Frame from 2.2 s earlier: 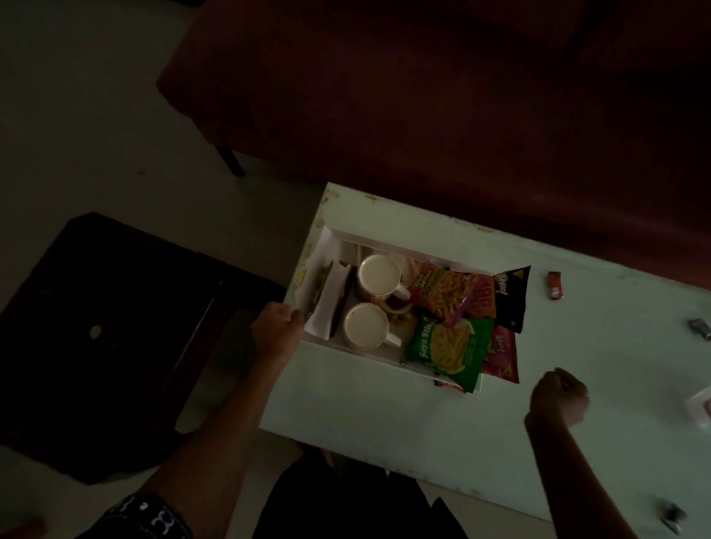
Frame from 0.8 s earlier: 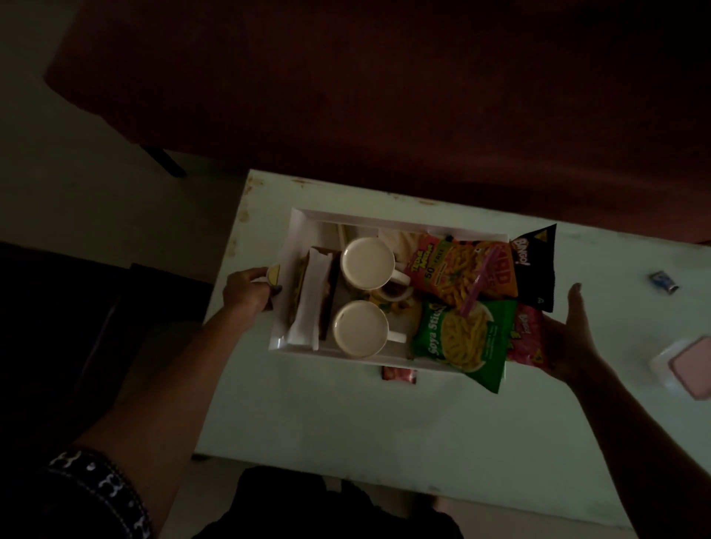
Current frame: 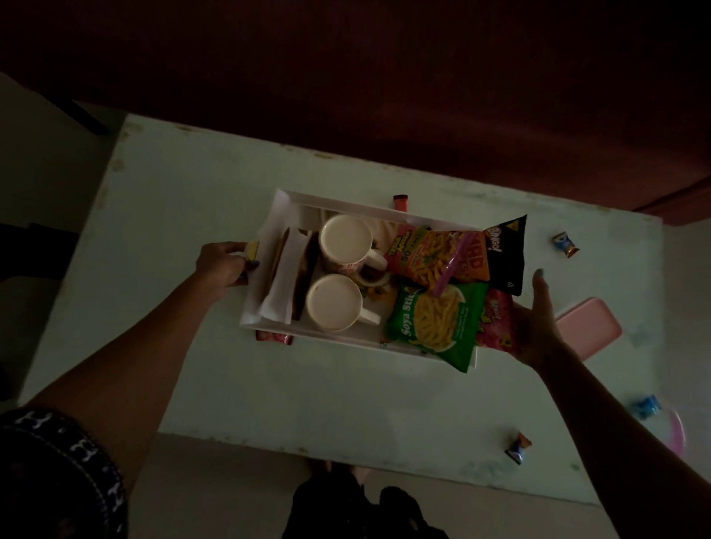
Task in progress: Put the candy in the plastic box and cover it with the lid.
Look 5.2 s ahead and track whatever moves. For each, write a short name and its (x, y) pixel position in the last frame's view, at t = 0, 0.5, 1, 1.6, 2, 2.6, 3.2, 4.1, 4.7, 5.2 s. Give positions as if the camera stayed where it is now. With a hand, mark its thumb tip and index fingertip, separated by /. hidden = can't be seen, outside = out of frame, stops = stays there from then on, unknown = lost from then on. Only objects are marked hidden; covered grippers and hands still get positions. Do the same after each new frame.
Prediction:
clear plastic box: (563, 328) (563, 328) (563, 328) (563, 328) (563, 328) (516, 393) (505, 392) (522, 378) stops
pink lid: (588, 328) (588, 328) (588, 328) (588, 328) (588, 328) (551, 390) (584, 376) (578, 363) stops
orange and blue wrapped candy: (519, 448) (519, 448) (519, 448) (519, 448) (519, 448) (519, 448) (519, 448) (512, 444) (520, 398) (499, 374)
blue wrapped candy: (647, 407) (647, 407) (647, 407) (647, 407) (647, 407) (647, 407) (647, 407) (581, 441) (540, 396) (516, 363)
left hand: (257, 267)/(252, 248) (258, 268)/(252, 249) (250, 345)/(239, 335) (360, 414)/(352, 407) (476, 480)/(479, 471) (548, 430)/(509, 393) (531, 433)/(484, 387) (520, 460)/(513, 449) (545, 412)/(534, 407) (392, 401)/(381, 393)
right hand: (534, 271)/(469, 287) (530, 271)/(465, 290) (562, 323)/(524, 329) (538, 355)/(587, 368) (529, 325)/(560, 309) (523, 403)/(563, 363) (564, 385)/(596, 355) (583, 446)/(578, 430) (552, 406)/(548, 385) (532, 410)/(531, 393)

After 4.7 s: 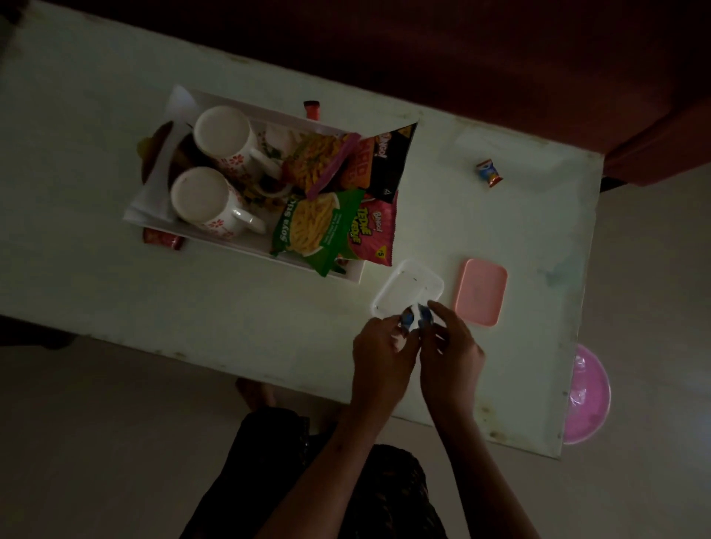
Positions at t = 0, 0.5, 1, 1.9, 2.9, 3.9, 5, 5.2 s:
red wrapped candy: (163, 238) (163, 238) (163, 238) (400, 325) stops
red wrapped candy: (312, 110) (312, 110) (312, 110) (312, 110) (312, 110) hidden (416, 288) (416, 287)
orange and blue wrapped candy: (407, 320) (391, 301) stops
blue wrapped candy: (425, 317) (411, 285) stops
orange and blue wrapped candy: (489, 172) (489, 172) (489, 172) (489, 172) (471, 177) (447, 216) (472, 242) (458, 258)
left hand: (415, 325)/(410, 323) (266, 308)/(259, 301) (199, 271)/(170, 239) (413, 351)/(413, 332) (404, 280)/(403, 263) (320, 113)/(321, 114) (410, 298)/(412, 286) (407, 302)/(407, 293)
right hand: (426, 322)/(427, 301) (405, 324)/(407, 307) (412, 325)/(411, 306) (445, 325)/(441, 310) (435, 205)/(470, 176) (411, 244)/(431, 219) (443, 259)/(459, 246) (412, 302)/(423, 274)

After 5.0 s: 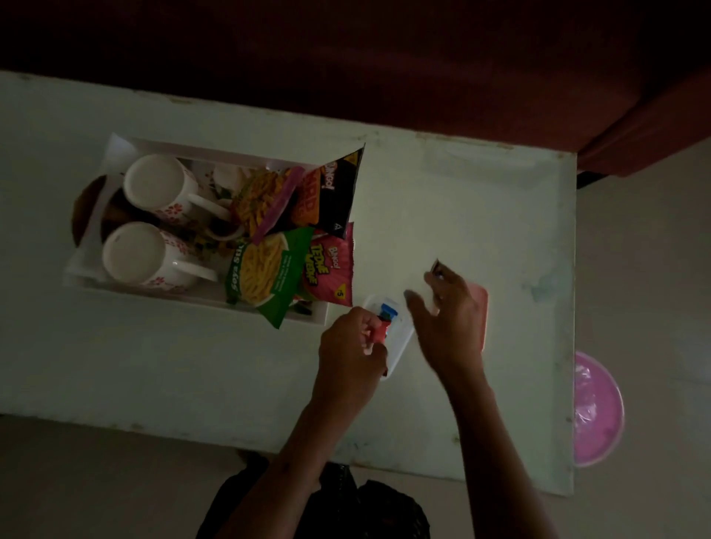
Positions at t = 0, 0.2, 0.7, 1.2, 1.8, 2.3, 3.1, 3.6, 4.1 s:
clear plastic box: (389, 337) (389, 337) (389, 337) (379, 351) (376, 362) (363, 391) (365, 391) (366, 391) (384, 362)
pink lid: (478, 315) (478, 315) (478, 315) (431, 360) (382, 357) (367, 389) (365, 388) (366, 389) (385, 361)
red wrapped candy: (379, 331) (377, 330) (371, 344) (371, 344) hidden hidden hidden hidden hidden
orange and blue wrapped candy: (438, 270) (423, 291) (383, 347) (383, 347) hidden hidden hidden hidden hidden
left hand: (378, 338)/(380, 324) (375, 344)/(374, 333) (359, 350)/(349, 315) (358, 379)/(353, 354) (338, 374)/(349, 357) (353, 428)/(336, 370) (360, 425)/(342, 337) (359, 427)/(340, 337) (348, 431)/(329, 379)
right hand: (410, 290)/(429, 272) (379, 344)/(389, 310) (429, 330)/(469, 305) (400, 369)/(448, 352) (347, 376)/(398, 345) (352, 424)/(393, 370) (383, 423)/(393, 341) (382, 422)/(390, 342) (409, 378)/(414, 359)

